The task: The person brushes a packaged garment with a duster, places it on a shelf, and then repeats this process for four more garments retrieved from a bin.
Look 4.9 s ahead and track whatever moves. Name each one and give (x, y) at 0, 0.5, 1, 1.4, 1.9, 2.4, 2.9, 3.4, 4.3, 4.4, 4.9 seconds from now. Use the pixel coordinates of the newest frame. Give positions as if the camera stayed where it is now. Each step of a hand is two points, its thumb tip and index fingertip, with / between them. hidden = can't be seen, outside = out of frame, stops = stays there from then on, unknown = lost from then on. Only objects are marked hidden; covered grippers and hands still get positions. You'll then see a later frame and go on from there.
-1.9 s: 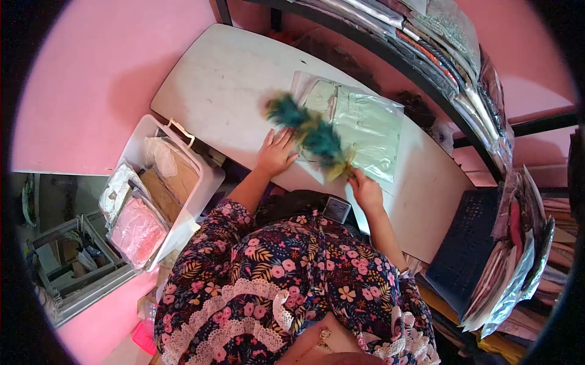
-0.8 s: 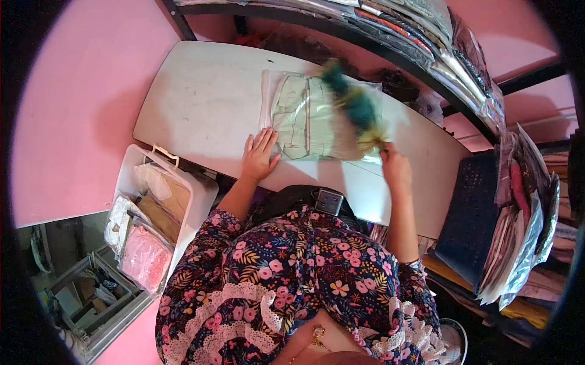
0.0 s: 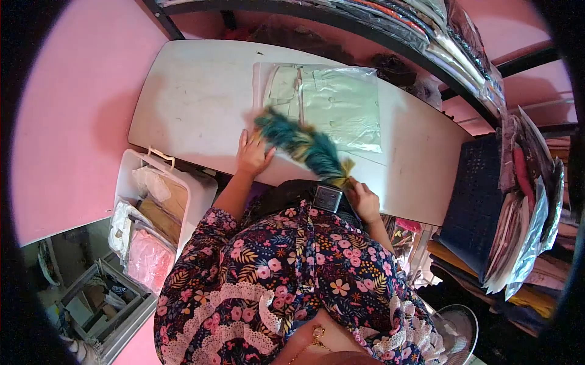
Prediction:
green and yellow feather duster: (311, 151) (336, 132) (338, 124) (319, 122) (295, 122) (288, 111) (364, 108) (390, 127) (415, 145) stops
left hand: (269, 150)/(266, 128) (273, 148)/(268, 125) (266, 143)/(250, 120) (267, 144)/(250, 121) (272, 146)/(267, 124) (269, 149)/(267, 129) (271, 145)/(268, 125) (266, 146)/(263, 126) (249, 144)/(240, 136) (248, 144)/(239, 134) (245, 145)/(235, 137)
right hand: (351, 192)/(351, 182) (365, 184)/(368, 173) (354, 181)/(356, 169) (348, 178)/(350, 166) (340, 159)/(341, 145) (331, 146)/(335, 135) (374, 157)/(379, 149) (381, 174)/(386, 167) (346, 148)/(352, 126) (336, 144)/(340, 123) (330, 146)/(334, 125)

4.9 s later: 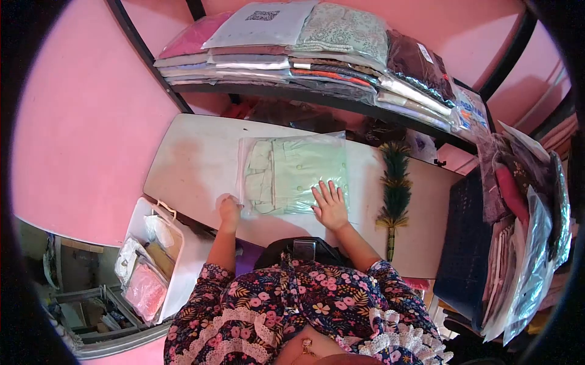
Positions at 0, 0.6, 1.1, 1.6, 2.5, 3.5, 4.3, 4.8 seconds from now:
light green garment in plastic bag: (293, 174) (279, 176) (243, 165) (280, 177) (286, 182) (423, 17) (409, 53) (408, 51)
left hand: (242, 208)/(234, 200) (229, 197)/(229, 198) (204, 129)/(206, 118) (242, 170)/(244, 165) (261, 190)/(258, 169) (393, 11)/outside (382, 53)/(378, 28) (384, 51)/(376, 38)
right hand: (313, 208)/(314, 188) (297, 219)/(299, 195) (285, 205)/(283, 188) (316, 191)/(315, 193) (312, 184)/(311, 172) (458, 42)/(457, 36) (431, 70)/(443, 67) (438, 74)/(449, 67)

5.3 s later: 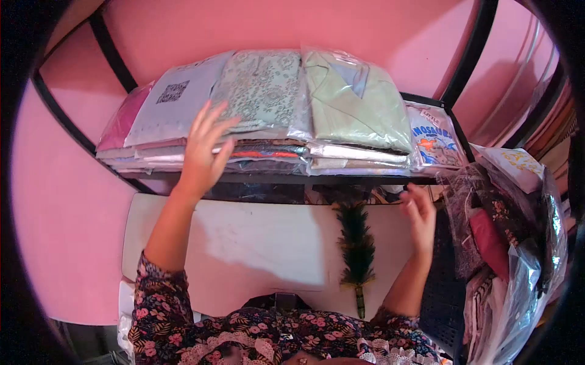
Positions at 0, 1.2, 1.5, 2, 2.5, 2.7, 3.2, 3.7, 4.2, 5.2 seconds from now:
green and yellow feather duster: (356, 250) (319, 218) (307, 211) (301, 207) (320, 201) (323, 204) (327, 200) (329, 207) (319, 219) (314, 220)
pink garment in plastic bag: (155, 357) (155, 357) (155, 357) (150, 342) (144, 333) (137, 330) (125, 342) stops
tan garment with white lace in plastic bag: (151, 314) (151, 314) (151, 314) (151, 314) (151, 314) (151, 314) (151, 314) (179, 295) (165, 313) (121, 287)
left hand: (230, 140)/(235, 120) (167, 314)/(159, 305) (146, 354)/(136, 363) (151, 350)/(151, 353) (154, 337)/(150, 335) (145, 333)/(143, 330) (170, 290)/(162, 282) (187, 278)/(182, 277) (161, 308)/(158, 312) (120, 250)/(120, 254)
right hand: (408, 202)/(410, 187) (332, 250)/(337, 236) (329, 245)/(336, 236) (324, 239)/(332, 231) (339, 233)/(349, 226) (342, 235)/(350, 228) (349, 236)/(357, 229) (351, 245)/(358, 237) (341, 258)/(348, 248) (334, 259)/(339, 253)

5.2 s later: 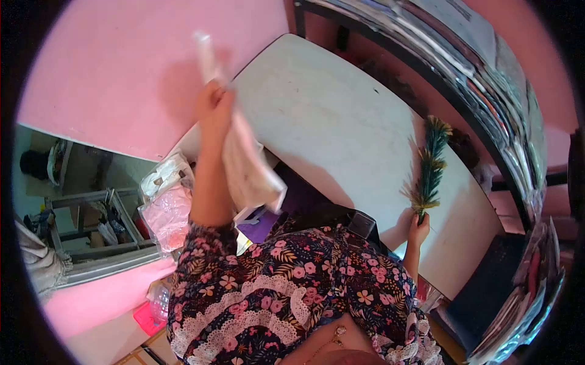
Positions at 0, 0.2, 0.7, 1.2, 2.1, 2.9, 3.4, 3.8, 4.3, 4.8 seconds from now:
green and yellow feather duster: (430, 172) (431, 176) (433, 190) (385, 158) (354, 149) (339, 173) (365, 161) (381, 147) (347, 136) (366, 118)
tan garment with white lace in plastic bag: (239, 141) (317, 108) (305, 108) (357, 149) (367, 139) (367, 139) (367, 139) (367, 139) (371, 140) (372, 141)
left hand: (228, 90)/(224, 94) (332, 108)/(329, 95) (332, 140)/(331, 132) (307, 151)/(307, 131) (300, 134)/(298, 118) (293, 126)/(293, 114) (288, 128)/(291, 116) (309, 138)/(306, 119) (316, 145)/(319, 133) (314, 146)/(318, 133)
right hand: (416, 214)/(421, 211) (414, 221)/(418, 220) (408, 234)/(409, 230) (377, 213)/(384, 200) (376, 205)/(378, 194) (374, 221)/(375, 210) (379, 217)/(383, 205) (383, 203)/(387, 191) (374, 184)/(377, 171) (375, 169)/(378, 156)

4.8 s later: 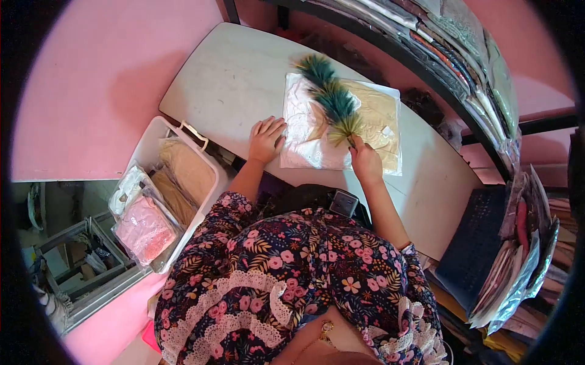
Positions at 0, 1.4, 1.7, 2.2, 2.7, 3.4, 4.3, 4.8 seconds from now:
green and yellow feather duster: (333, 101) (319, 158) (370, 144) (333, 141) (330, 137) (328, 140) (318, 143) (332, 119)
tan garment with white lace in plastic bag: (342, 123) (354, 127) (355, 131) (339, 123) hidden hidden (315, 125) (315, 125)
right hand: (349, 152)/(351, 138) (357, 205)/(358, 193) (363, 199)/(368, 190) (351, 188)/(355, 177) (348, 185)/(351, 173) (349, 184)/(350, 171) (353, 186)/(352, 172) (357, 169)/(357, 156)

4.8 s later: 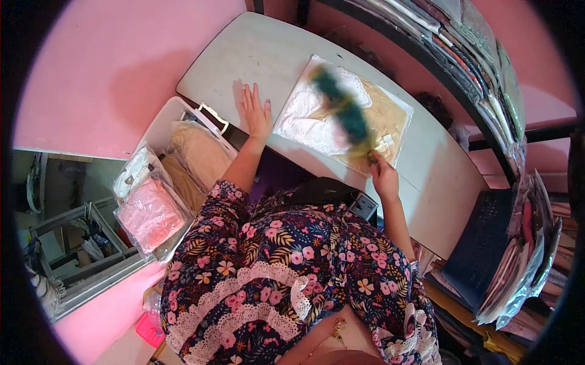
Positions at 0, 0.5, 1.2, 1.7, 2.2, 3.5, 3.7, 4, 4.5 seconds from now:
green and yellow feather duster: (348, 117) (347, 103) (371, 106) (352, 136) (410, 150) (423, 167) (420, 169) (371, 133) (336, 129)
tan garment with white lace in plastic bag: (344, 116) (356, 121) (363, 119) (362, 122) (355, 124) (352, 106) (354, 106) (358, 106) (364, 105)
left hand: (268, 102)/(255, 85) (300, 125)/(291, 97) (308, 127)/(306, 107) (302, 126)/(302, 107) (291, 125)/(292, 108) (263, 107)/(273, 98) (275, 116)/(281, 100) (281, 117)/(288, 101) (289, 114)/(291, 95)
right hand: (371, 169)/(372, 156) (366, 163)/(366, 149) (376, 164)/(380, 152) (374, 193)/(379, 182) (392, 197)/(400, 190) (416, 202)/(431, 195) (401, 210)/(412, 205) (382, 196)/(389, 184) (371, 181)/(373, 167)

